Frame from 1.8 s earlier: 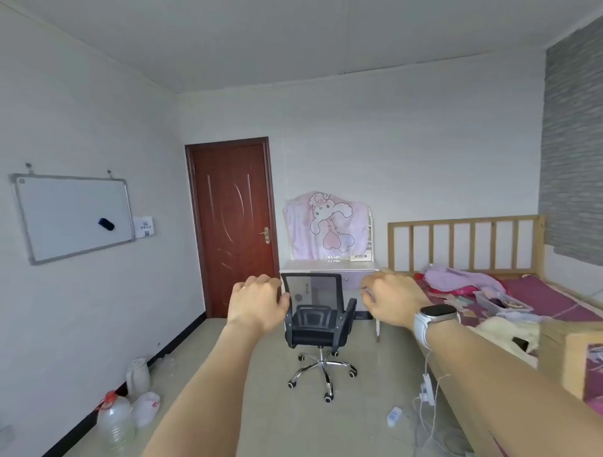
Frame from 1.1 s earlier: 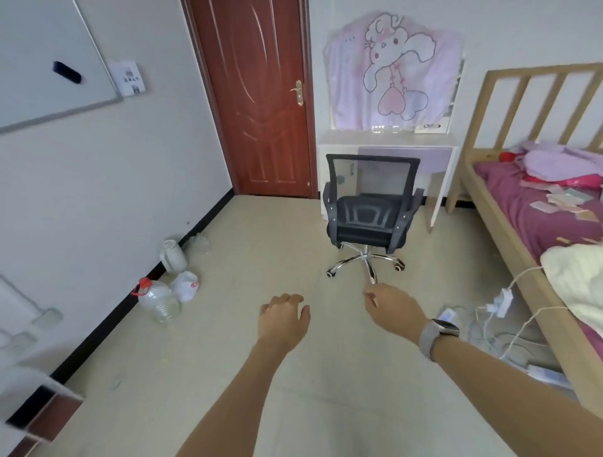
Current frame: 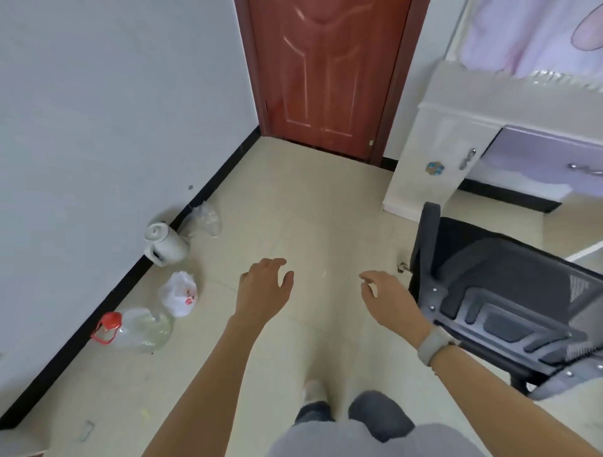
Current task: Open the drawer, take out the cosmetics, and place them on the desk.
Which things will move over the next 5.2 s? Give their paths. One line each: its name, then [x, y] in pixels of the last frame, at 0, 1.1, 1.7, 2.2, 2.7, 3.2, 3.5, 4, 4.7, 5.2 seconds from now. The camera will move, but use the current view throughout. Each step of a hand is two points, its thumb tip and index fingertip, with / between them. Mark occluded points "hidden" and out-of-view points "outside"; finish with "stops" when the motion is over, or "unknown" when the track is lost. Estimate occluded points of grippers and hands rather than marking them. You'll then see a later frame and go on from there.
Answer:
lilac-fronted desk drawer: [556, 165] [556, 165] [556, 165] [556, 165] outside [594, 174] outside outside [595, 175] [597, 175]
peach cosmetic tube: hidden hidden hidden hidden hidden [583, 153] [583, 153] [583, 153] [583, 153] [590, 166]
left hand: [289, 270]/[283, 258] [409, 88]/[408, 92] [509, 96]/[512, 102] [564, 135]/[569, 137] [564, 143]/[579, 139] [561, 157]/[572, 153] [561, 159]/[571, 155] [564, 160]/[569, 155] [556, 186]/[565, 179] [573, 174]/[566, 176]
right hand: [363, 283]/[359, 273] [439, 112]/[439, 113] [520, 121]/[525, 126] [586, 158]/[587, 165] [578, 169]/[581, 172] [579, 180]/[582, 184] outside outside/[601, 171] [601, 188]/[597, 192] [600, 193]/[591, 193]

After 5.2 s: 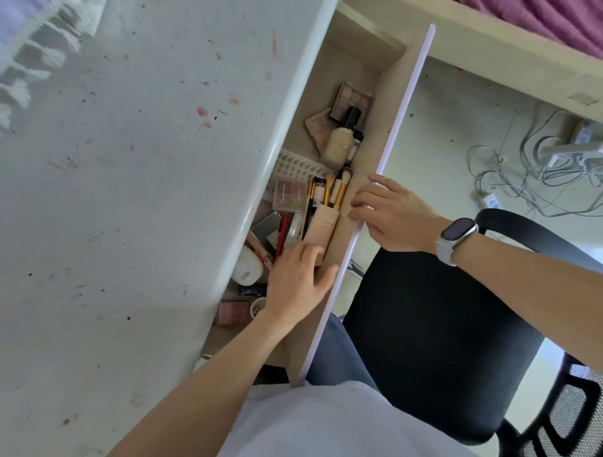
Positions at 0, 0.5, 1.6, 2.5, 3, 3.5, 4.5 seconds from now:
lilac-fronted desk drawer: [318, 196] [305, 217] stops
peach cosmetic tube: [320, 232] [319, 229] [268, 255] [29, 226] [43, 227] [52, 234] [52, 234]
bunch of yellow makeup brushes with black-and-white stick: [328, 191] [322, 194] [318, 229] [53, 191] [74, 210] stops
pink lip gloss: hidden hidden hidden [240, 270] [240, 270] [277, 258] [323, 243]
left hand: [333, 262]/[319, 252] [315, 241]/[308, 224] [271, 270]/[257, 245] [38, 245]/outside [88, 255]/[43, 239] [225, 305]/[226, 286] [288, 300]/[271, 291]
right hand: [369, 216]/[355, 215] [348, 193]/[329, 189] [329, 222]/[314, 221] [48, 194]/[51, 180] [80, 205]/[66, 194] [260, 257]/[255, 261] [331, 234]/[325, 230]

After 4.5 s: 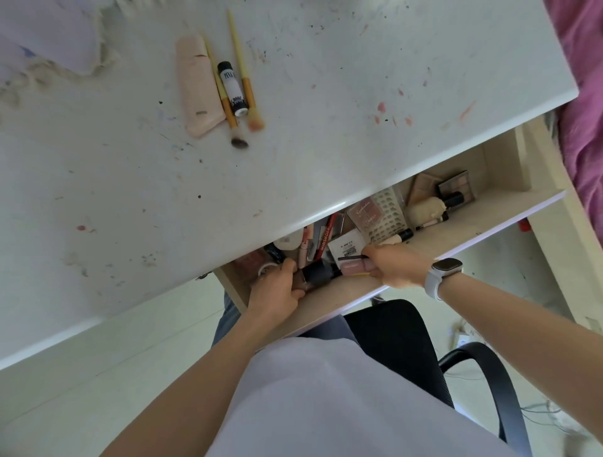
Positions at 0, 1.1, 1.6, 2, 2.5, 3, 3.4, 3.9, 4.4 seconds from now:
dark UNNY foundation bottle: [313, 275] [156, 103] [160, 93] stops
pink lip gloss: [356, 267] [280, 49] [277, 64] stops
thin black and gold brush: [352, 257] [295, 47] [290, 62] [304, 75] stops
bunch of brown, gold and silver makeup pens: hidden [256, 257] [256, 257] [256, 257] [313, 283] [313, 283] [310, 283] [301, 273] [137, 215]
white square compact: [347, 247] [347, 247] [347, 247] [347, 247] [339, 255] [350, 263] [351, 262] [348, 253] [272, 173]
left hand: [303, 285]/[294, 268] [144, 89]/[140, 99] [183, 120]/[163, 106] [294, 261]/[302, 252] [303, 287]/[308, 267] [305, 291]/[303, 274] [304, 293]/[299, 281] [305, 277]/[300, 277] [163, 177]/[178, 186]
right hand: [372, 266]/[368, 259] [279, 62]/[280, 70] [297, 90]/[293, 52] [345, 238]/[334, 238] [352, 252]/[342, 238] [352, 258]/[350, 252] [351, 257]/[350, 252] [355, 247]/[350, 241] [279, 147]/[272, 138]

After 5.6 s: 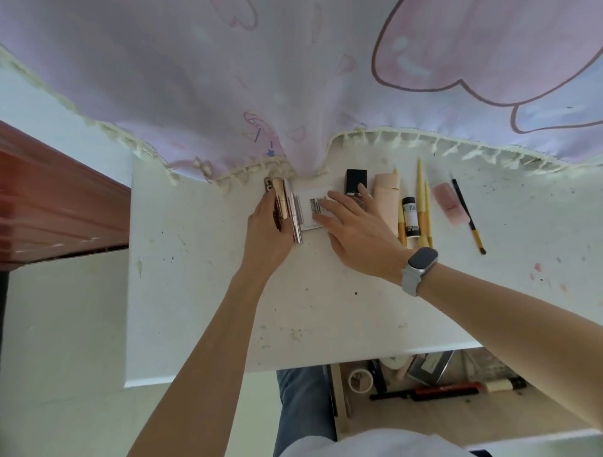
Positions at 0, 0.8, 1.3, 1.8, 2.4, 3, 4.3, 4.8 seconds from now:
bunch of black and red makeup pencils: [433, 391] [418, 395] [418, 397] [413, 400] [439, 399] [517, 236] [488, 223] [492, 235]
small round white concealer pot: [360, 381] hidden hidden hidden [399, 394] [472, 273] [450, 227] [450, 227]
navy lipstick tube: [378, 376] [372, 360] hidden hidden [387, 398] [446, 267] [471, 270] [470, 267]
left hand: [284, 217]/[283, 196] [354, 409]/[370, 393] [345, 399]/[359, 380] [352, 399]/[355, 389] [387, 396]/[392, 387] [476, 263]/[462, 246] [473, 303]/[466, 271] [458, 327]/[467, 298]
right hand: [335, 237]/[323, 223] [450, 401]/[434, 380] [440, 395]/[432, 382] [442, 398]/[432, 390] [473, 408]/[461, 401] [528, 266]/[515, 259] [525, 281]/[514, 250] [543, 349]/[537, 321]

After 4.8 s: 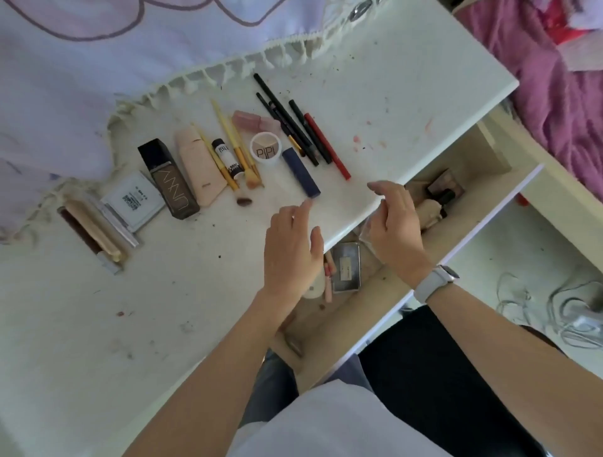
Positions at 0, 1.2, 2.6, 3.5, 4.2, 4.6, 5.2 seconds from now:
white oval bottle: [315, 285] [315, 316] [179, 274] stops
dark grey rectangular palette: [346, 267] [344, 285] [216, 246] stops
pair of slim pink lip tubes: [329, 277] [329, 277] [329, 277] [308, 313] [304, 309] [246, 305] [134, 295]
small clear square case: hidden hidden hidden hidden [254, 346] [144, 333] [131, 323]
left hand: [315, 229]/[308, 201] [313, 318]/[308, 301] [269, 343]/[279, 330] [291, 369]/[288, 357] [255, 339]/[265, 331] [145, 325]/[143, 314] [131, 329]/[107, 305]
right hand: [381, 205]/[369, 185] [359, 285]/[361, 274] [338, 297]/[329, 289] [333, 309]/[336, 307] [308, 317]/[314, 310] [249, 326]/[243, 315] [137, 305]/[115, 278]

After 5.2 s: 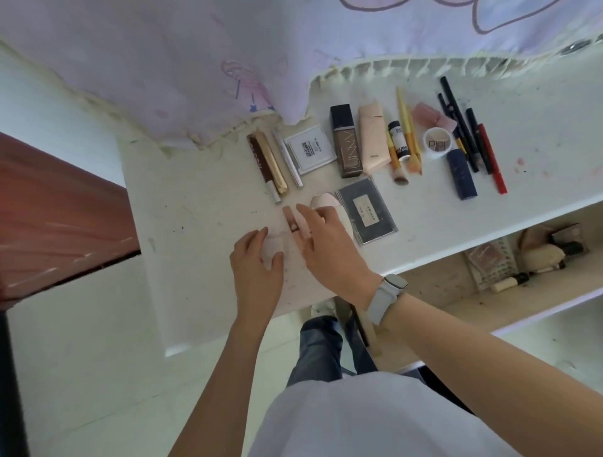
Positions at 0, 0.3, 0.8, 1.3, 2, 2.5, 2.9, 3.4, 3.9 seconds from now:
pink blush compact: [372, 301] [372, 301] [372, 301] [370, 304] [417, 213] [406, 202] stops
clear square mauve eyeshadow palette: [486, 256] [486, 256] [486, 256] [486, 256] [486, 256] [486, 256] [500, 252] [521, 245] [546, 237]
beige foundation bottle with black cap: [548, 255] [548, 255] [548, 255] [548, 255] [548, 255] [548, 255] [536, 257] [538, 258] [601, 235]
left hand: [277, 251]/[263, 225] [294, 257]/[277, 227] [322, 267]/[323, 246] [357, 299]/[371, 267] [386, 297]/[396, 271] [490, 298]/[504, 280] [469, 278]/[486, 257] [467, 293]/[487, 276] [570, 220]/[579, 208]
right hand: [303, 231]/[293, 203] [307, 245]/[304, 232] [398, 290]/[389, 287] [375, 302]/[377, 303] [450, 217]/[448, 206] [548, 288]/[541, 273] [560, 266]/[555, 239] [571, 259]/[559, 249] outside

